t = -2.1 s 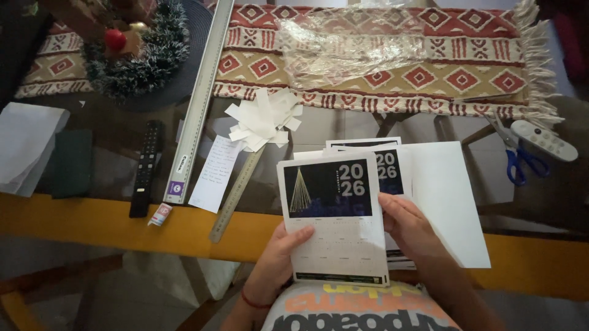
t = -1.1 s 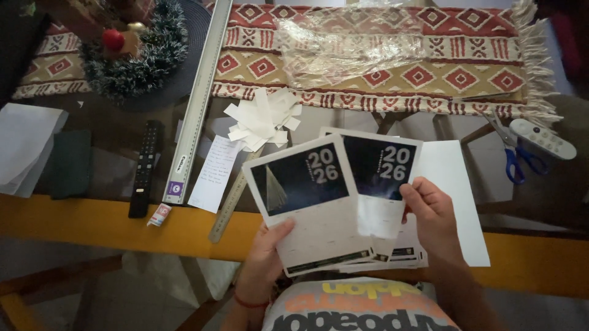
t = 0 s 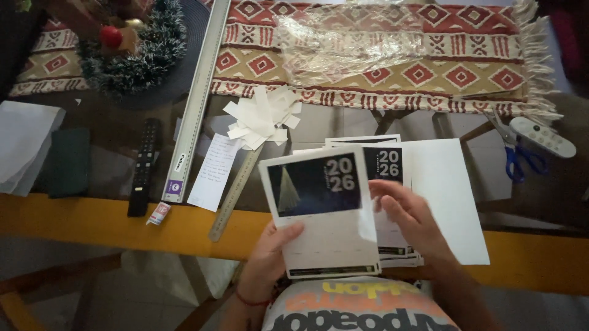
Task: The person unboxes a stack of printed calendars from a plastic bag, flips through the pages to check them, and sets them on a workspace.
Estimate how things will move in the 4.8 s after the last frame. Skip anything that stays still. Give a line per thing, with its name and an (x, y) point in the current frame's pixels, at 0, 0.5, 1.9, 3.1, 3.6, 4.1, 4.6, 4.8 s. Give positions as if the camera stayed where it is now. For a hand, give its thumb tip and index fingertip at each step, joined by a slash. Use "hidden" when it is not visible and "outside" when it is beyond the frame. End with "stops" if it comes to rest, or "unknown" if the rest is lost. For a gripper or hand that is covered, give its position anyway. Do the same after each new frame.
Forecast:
stack of 2026 calendars: (321, 213) (332, 220) (301, 208) (335, 220) (334, 222) (314, 211) (295, 203) (298, 204)
2026 calendar sheet: hidden (392, 208) (376, 208) (394, 198) hidden hidden hidden hidden
2026 calendar sheet: hidden hidden hidden hidden (391, 207) (379, 207) (373, 203) (372, 205)
left hand: (300, 226)/(308, 216) (311, 231)/(320, 214) (285, 223)/(290, 204) (312, 232)/(321, 219) (310, 233)/(320, 217) (293, 224)/(300, 211) (278, 217)/(282, 196) (281, 218)/(286, 199)
right hand: (386, 199)/(371, 191) (385, 200)/(376, 189) (393, 188)/(404, 188) (388, 200)/(374, 194) (390, 202)/(378, 199) (405, 192)/(395, 183) (401, 184)/(403, 185) (393, 185)/(407, 186)

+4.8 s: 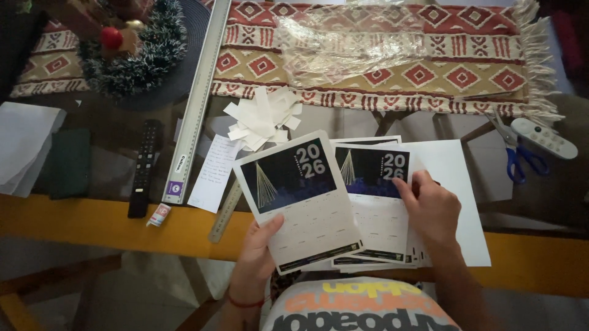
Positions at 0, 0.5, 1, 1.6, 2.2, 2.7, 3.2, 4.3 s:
stack of 2026 calendars: (298, 204) (329, 217) (333, 219) (305, 206) (305, 206) (329, 217) (332, 218) (297, 203)
2026 calendar sheet: (373, 204) (392, 201) hidden hidden hidden hidden hidden hidden
2026 calendar sheet: hidden hidden (393, 203) (381, 194) (379, 207) (391, 199) hidden hidden
2026 calendar sheet: hidden hidden hidden hidden hidden hidden (387, 209) (373, 206)
left hand: (282, 217)/(287, 199) (304, 228)/(314, 217) (309, 230)/(319, 218) (285, 220)/(291, 206) (284, 221)/(292, 203) (304, 227)/(314, 216) (309, 229)/(318, 216) (279, 217)/(282, 195)
right hand: (393, 184)/(408, 186) (387, 201)/(367, 194) (386, 199)/(378, 181) (418, 184)/(409, 177) (391, 188)/(411, 189) (382, 204)/(361, 204) (382, 202)/(372, 194) (395, 190)/(401, 191)

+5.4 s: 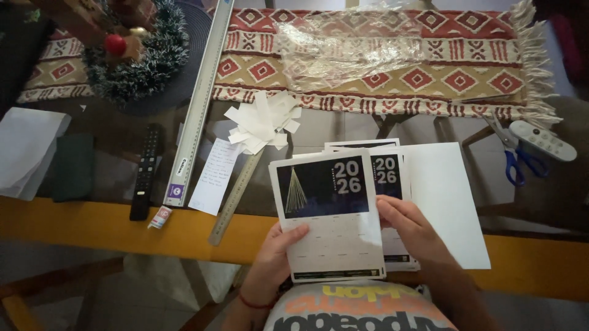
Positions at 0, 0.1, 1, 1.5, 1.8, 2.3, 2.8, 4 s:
stack of 2026 calendars: (328, 216) (329, 217) (297, 205) (300, 206) (301, 206) (304, 206) (334, 216) (302, 205)
left hand: (306, 227)/(312, 213) (306, 227)/(313, 212) (280, 217)/(285, 195) (282, 219)/(287, 199) (283, 220)/(288, 200) (286, 219)/(290, 200) (312, 224)/(320, 215) (286, 217)/(289, 197)
right hand: (380, 206)/(359, 212) (378, 205)/(361, 213) (407, 189)/(394, 183) (390, 193)/(405, 198) (388, 194)/(406, 198) (395, 192)/(411, 191) (383, 204)/(365, 216) (402, 196)/(393, 189)

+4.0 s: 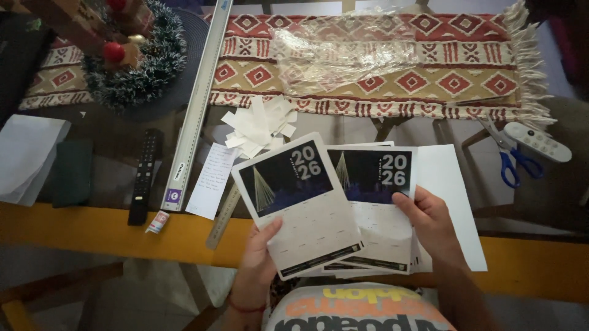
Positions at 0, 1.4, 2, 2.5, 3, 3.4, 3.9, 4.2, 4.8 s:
stack of 2026 calendars: (298, 208) (327, 217) (321, 215) (298, 208) (296, 208) (320, 215) (335, 225) (331, 222) (297, 207)
2026 calendar sheet: (374, 210) (386, 202) hidden hidden hidden hidden hidden hidden hidden
2026 calendar sheet: hidden hidden hidden hidden hidden hidden hidden (378, 201) (365, 197)
left hand: (282, 220)/(286, 200) (304, 227)/(309, 213) (298, 226)/(304, 209) (282, 220)/(284, 202) (278, 221)/(282, 201) (295, 224)/(301, 210) (310, 233)/(319, 219) (305, 231)/(313, 217) (278, 220)/(285, 204)
right hand: (397, 199)/(389, 192) (376, 206)/(359, 207) (383, 207)/(372, 202) (394, 201)/(390, 185) (387, 204)/(393, 177) (380, 207)/(372, 187) (380, 203)/(367, 197) (385, 201)/(372, 200) (403, 185)/(400, 190)

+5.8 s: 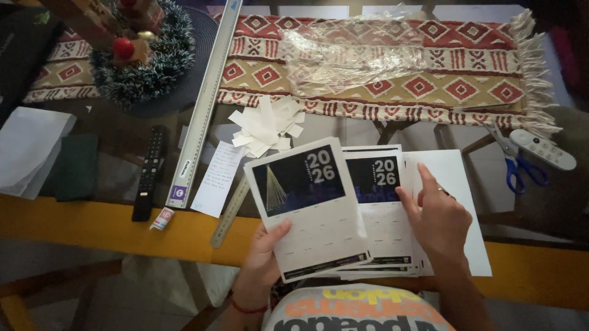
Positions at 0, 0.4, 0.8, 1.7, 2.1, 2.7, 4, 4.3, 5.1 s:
stack of 2026 calendars: (308, 211) (338, 224) (337, 223) (303, 207) (308, 210) (339, 226) (305, 210) (308, 211) (334, 224)
2026 calendar sheet: hidden hidden (407, 217) (377, 203) (393, 200) (393, 200) hidden hidden hidden
2026 calendar sheet: hidden hidden hidden hidden hidden (390, 222) (380, 209) (382, 210) (395, 201)
left hand: (289, 224)/(296, 205) (313, 231)/(318, 217) (314, 231)/(318, 215) (284, 220)/(288, 201) (288, 222)/(291, 204) (311, 234)/(316, 218) (282, 221)/(288, 203) (285, 223)/(291, 208) (306, 232)/(313, 219)
right hand: (397, 195)/(419, 166) (388, 207)/(369, 211) (388, 209)/(380, 198) (395, 197)/(400, 196) (392, 197)/(416, 175) (395, 204)/(383, 219) (400, 196)/(418, 167) (397, 200)/(414, 171) (392, 204)/(371, 198)

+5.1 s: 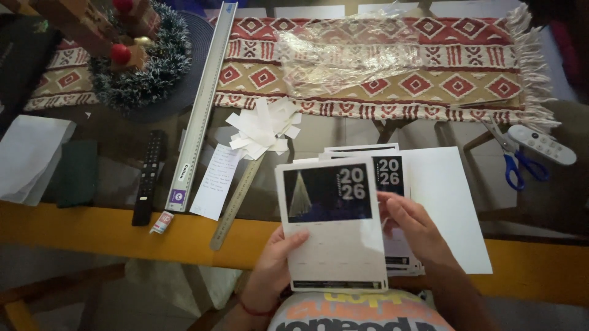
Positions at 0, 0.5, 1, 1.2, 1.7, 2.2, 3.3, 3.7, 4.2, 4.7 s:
stack of 2026 calendars: (332, 225) (336, 229) (329, 226) (310, 214) (299, 210) (307, 213) (316, 215) (298, 211) (305, 214) (309, 216)
2026 calendar sheet: hidden hidden (388, 211) (381, 202) (374, 209) (378, 210) hidden hidden hidden hidden
left hand: (305, 233)/(312, 220) (311, 237)/(320, 225) (304, 234)/(310, 221) (289, 226)/(295, 214) (278, 222)/(284, 202) (287, 225)/(293, 210) (292, 226)/(299, 214) (277, 223)/(284, 203) (283, 225)/(290, 208) (288, 227)/(294, 212)
right hand: (390, 204)/(369, 198) (382, 209)/(368, 208) (398, 200)/(388, 189) (412, 193)/(403, 185) (398, 194)/(404, 195) (393, 194)/(421, 167) (408, 194)/(400, 183) (399, 190)/(398, 184) (396, 191)/(410, 195) (398, 190)/(415, 186)

